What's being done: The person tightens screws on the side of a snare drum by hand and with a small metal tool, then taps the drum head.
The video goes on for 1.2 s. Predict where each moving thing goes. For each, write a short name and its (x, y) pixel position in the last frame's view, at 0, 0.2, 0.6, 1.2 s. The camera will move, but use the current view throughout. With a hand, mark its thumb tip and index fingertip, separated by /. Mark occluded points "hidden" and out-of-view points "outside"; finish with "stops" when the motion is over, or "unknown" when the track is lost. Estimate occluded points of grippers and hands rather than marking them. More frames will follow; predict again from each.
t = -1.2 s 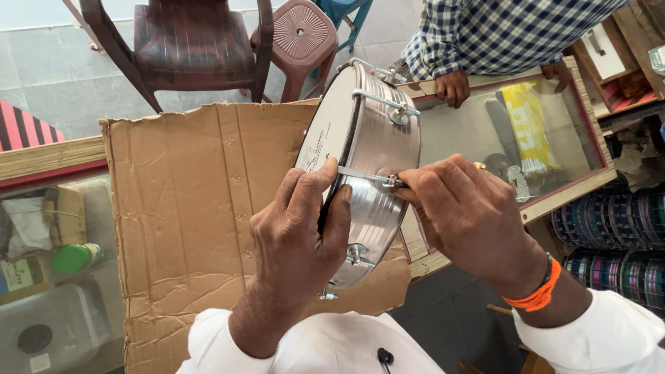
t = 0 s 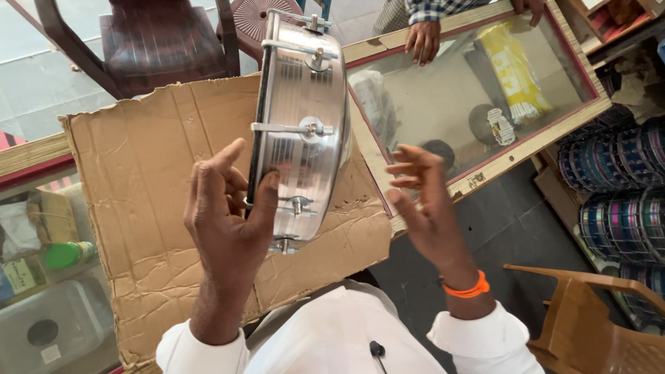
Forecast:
steel snare drum with white head: (298, 130) (297, 135) (274, 144) (344, 197)
left hand: (273, 174)/(239, 146) (264, 171)/(238, 147) (244, 175)/(222, 169) (405, 255)/(406, 244)
right hand: (392, 192)/(406, 150) (459, 185)/(470, 158) (474, 215)/(474, 204) (431, 199)/(401, 183)

